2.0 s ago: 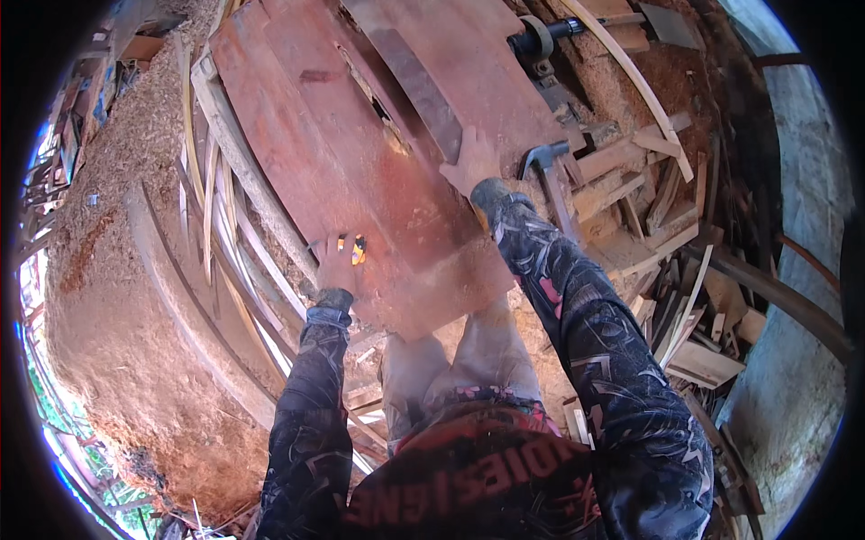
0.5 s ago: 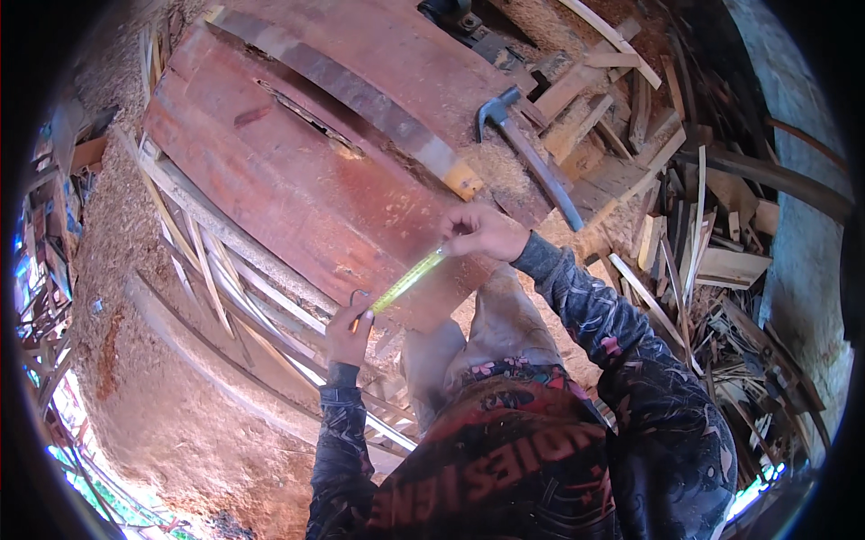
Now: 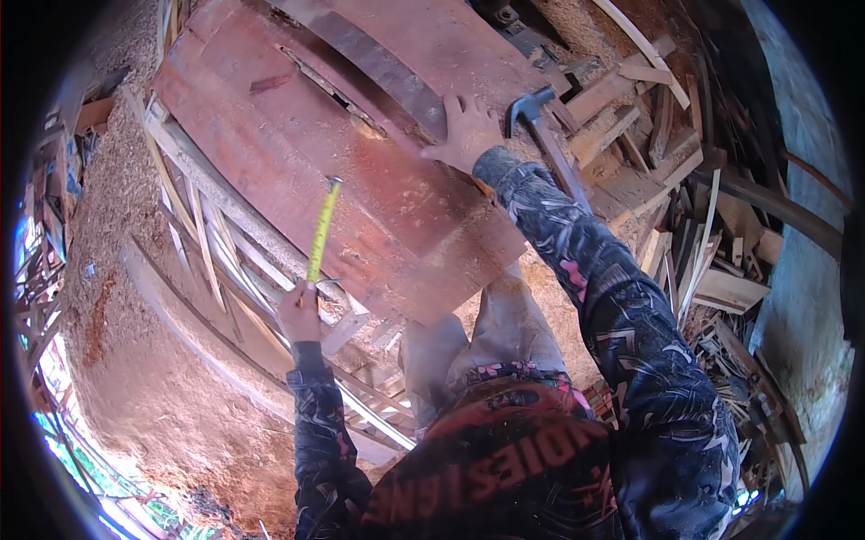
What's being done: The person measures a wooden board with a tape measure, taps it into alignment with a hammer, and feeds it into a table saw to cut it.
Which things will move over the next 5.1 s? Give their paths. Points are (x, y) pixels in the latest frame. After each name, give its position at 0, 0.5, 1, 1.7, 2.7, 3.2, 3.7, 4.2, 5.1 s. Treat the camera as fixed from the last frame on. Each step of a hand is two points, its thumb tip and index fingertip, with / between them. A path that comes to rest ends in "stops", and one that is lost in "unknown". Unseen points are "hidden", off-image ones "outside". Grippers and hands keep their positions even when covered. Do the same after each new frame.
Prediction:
orange tape measure: (305, 297) (219, 197) (234, 129) (231, 137) (232, 141) (232, 142) (234, 140) (232, 152) (297, 203)
long dark wooden board with yellow ends: (372, 61) (339, 46) (353, 48) (352, 51) (355, 54) (356, 53) (355, 52) (351, 53) (362, 66)
left hand: (310, 286)/(305, 282) (224, 182)/(220, 183) (238, 118)/(234, 117) (238, 124)/(233, 124) (236, 127)/(232, 130) (238, 127)/(234, 130) (241, 126)/(237, 131) (240, 141)/(235, 144) (306, 188)/(302, 189)
right hand: (432, 145)/(452, 97) (447, 153)/(454, 110) stops

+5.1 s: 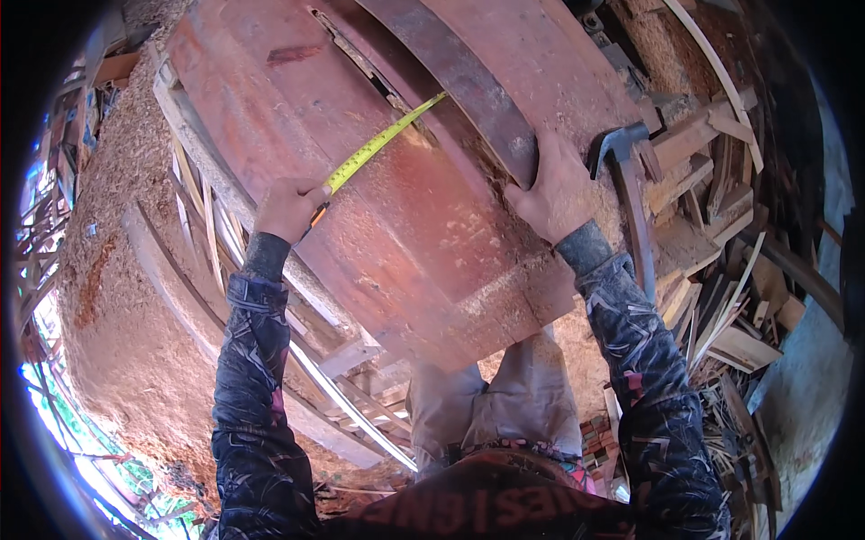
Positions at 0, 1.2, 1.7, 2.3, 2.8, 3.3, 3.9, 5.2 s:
orange tape measure: (312, 207) (310, 203) (311, 202) (308, 204) (304, 202) (312, 206) (313, 205) (239, 169)
long dark wooden board with yellow ends: (426, 40) (436, 50) (436, 48) (438, 56) (488, 116) (487, 113) (485, 109) (420, 37)
left hand: (326, 189)/(321, 188) (323, 187)/(317, 183) (323, 187)/(317, 183) (320, 186)/(313, 186) (317, 187)/(312, 185) (320, 188)/(313, 183) (321, 188)/(312, 184) (245, 147)/(242, 148)

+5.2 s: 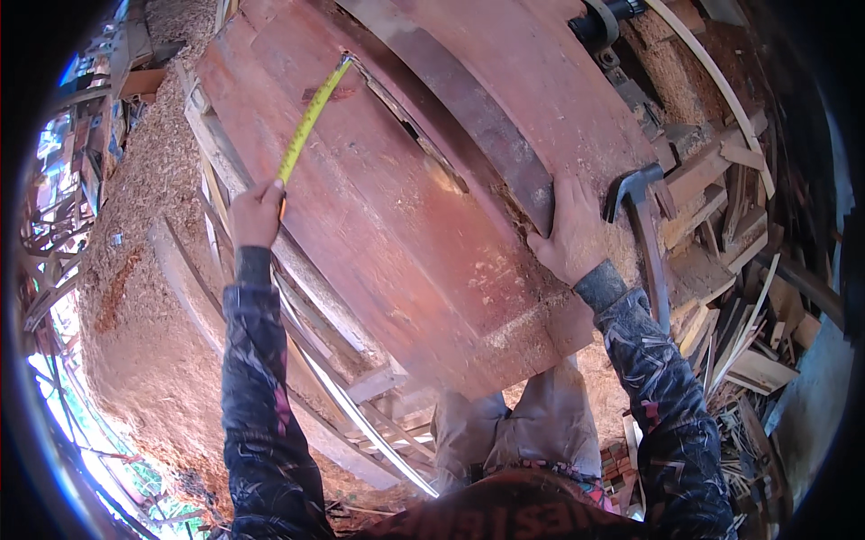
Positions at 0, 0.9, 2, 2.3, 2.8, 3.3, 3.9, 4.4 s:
orange tape measure: (276, 202) (284, 150) (278, 148) (277, 148) (280, 148) (279, 149) (280, 148) (303, 179)
long dark wooden board with yellow ends: (449, 84) hidden (448, 85) (447, 84) (451, 85) (449, 83) (446, 82) (429, 63)
left hand: (282, 181)/(279, 181) (291, 135)/(285, 134) (284, 135)/(279, 134) (283, 134)/(279, 133) (285, 135)/(281, 134) (285, 136)/(281, 134) (285, 131)/(280, 135) (419, 207)/(383, 181)

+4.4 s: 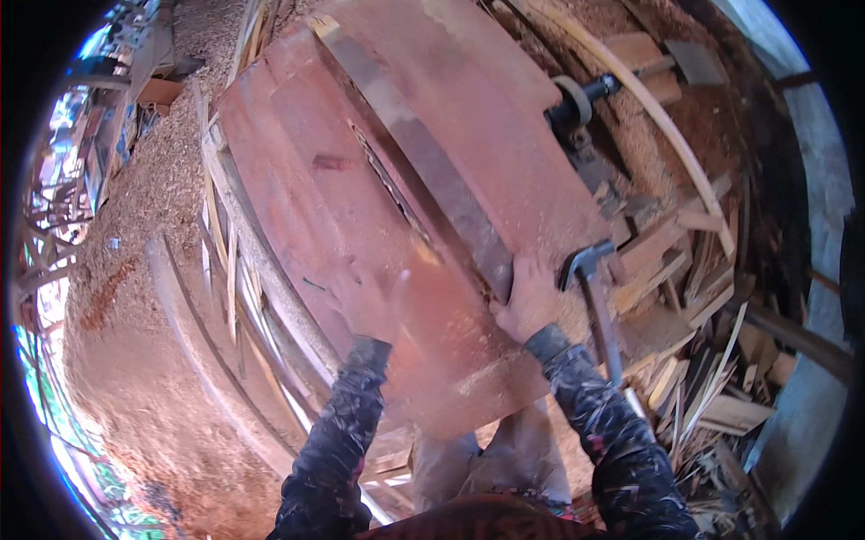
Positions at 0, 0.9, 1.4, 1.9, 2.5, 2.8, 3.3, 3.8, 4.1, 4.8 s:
orange tape measure: (308, 237) (354, 307) stops
claw hammer with wooden handle: (597, 300) (604, 307) (396, 4) outside outside outside outside (338, 5) (506, 96) (589, 302)
long dark wooden board with yellow ends: (422, 148) (410, 129) (406, 128) (406, 133) (403, 131) (409, 128) (405, 132) (412, 129) (411, 138) (448, 199)
left hand: (403, 273)/(375, 249) (502, 192)/(495, 191) (501, 206)/(495, 207) (508, 201)/(503, 207) (503, 202)/(495, 208) (507, 199)/(502, 204) (509, 198)/(500, 204) (506, 181)/(497, 190) (505, 190)/(495, 196) (373, 319)/(358, 288)
right hand: (500, 299)/(516, 256) (613, 354)/(627, 341) (442, 43)/(445, 36) (353, 5)/outside outside outside (364, 13)/(381, 4) (352, 12)/(368, 7) (514, 163)/(518, 154) (530, 389)/(533, 375)

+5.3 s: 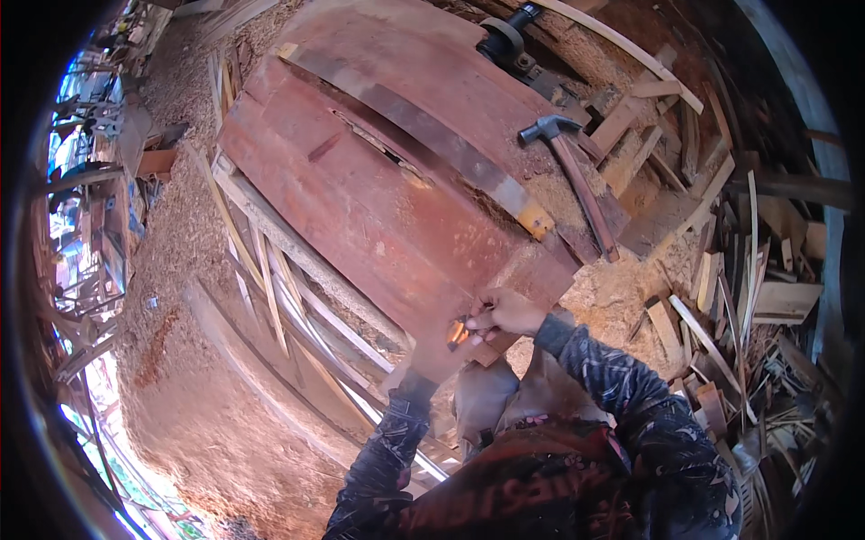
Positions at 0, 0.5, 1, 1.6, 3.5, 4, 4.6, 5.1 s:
orange tape measure: (458, 332) (463, 339) (461, 328) (465, 323) (315, 158) stops
left hand: (470, 332)/(457, 298) (470, 346)/(464, 312) (467, 333)/(464, 313) (470, 326)/(465, 307) (318, 146)/(312, 148) stops
right hand: (467, 320)/(469, 320) (483, 334)/(489, 327) (488, 324)/(493, 316) (491, 313)/(493, 311) (536, 234)/(556, 206) (531, 234)/(549, 202) stops

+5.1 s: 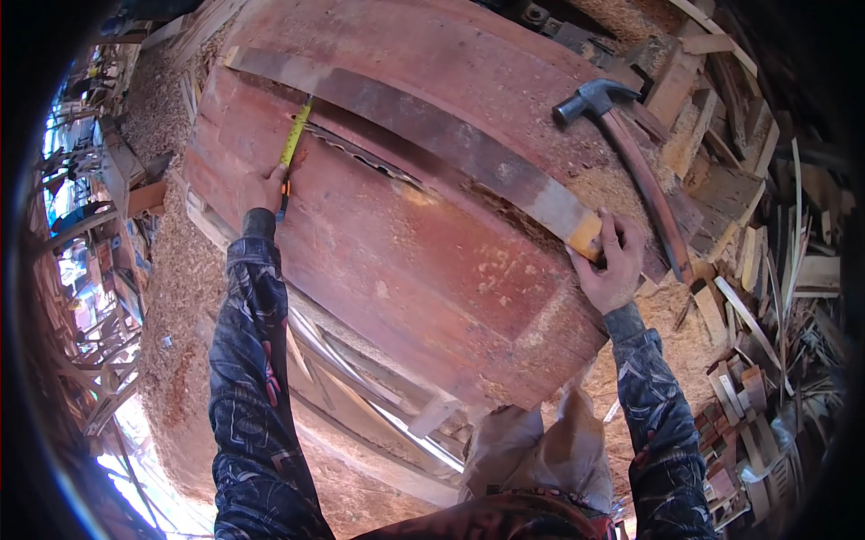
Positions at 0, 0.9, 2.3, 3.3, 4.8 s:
orange tape measure: (281, 186) (372, 253) (371, 254) hidden (417, 353)
claw hammer with wooden handle: (635, 167) (635, 167) (635, 167) (635, 167) (719, 416)
long dark wooden board with yellow ends: (411, 117) (433, 131) (429, 131) (419, 127) (440, 116)
left hand: (277, 167)/(272, 170) (372, 224)/(367, 229) (371, 225)/(365, 227) (558, 146)/(538, 148) (555, 149)/(550, 149)
right hand: (577, 248)/(601, 206) (573, 241)/(597, 202) (571, 242)/(595, 208) (588, 247)/(617, 208) (674, 377)/(671, 363)

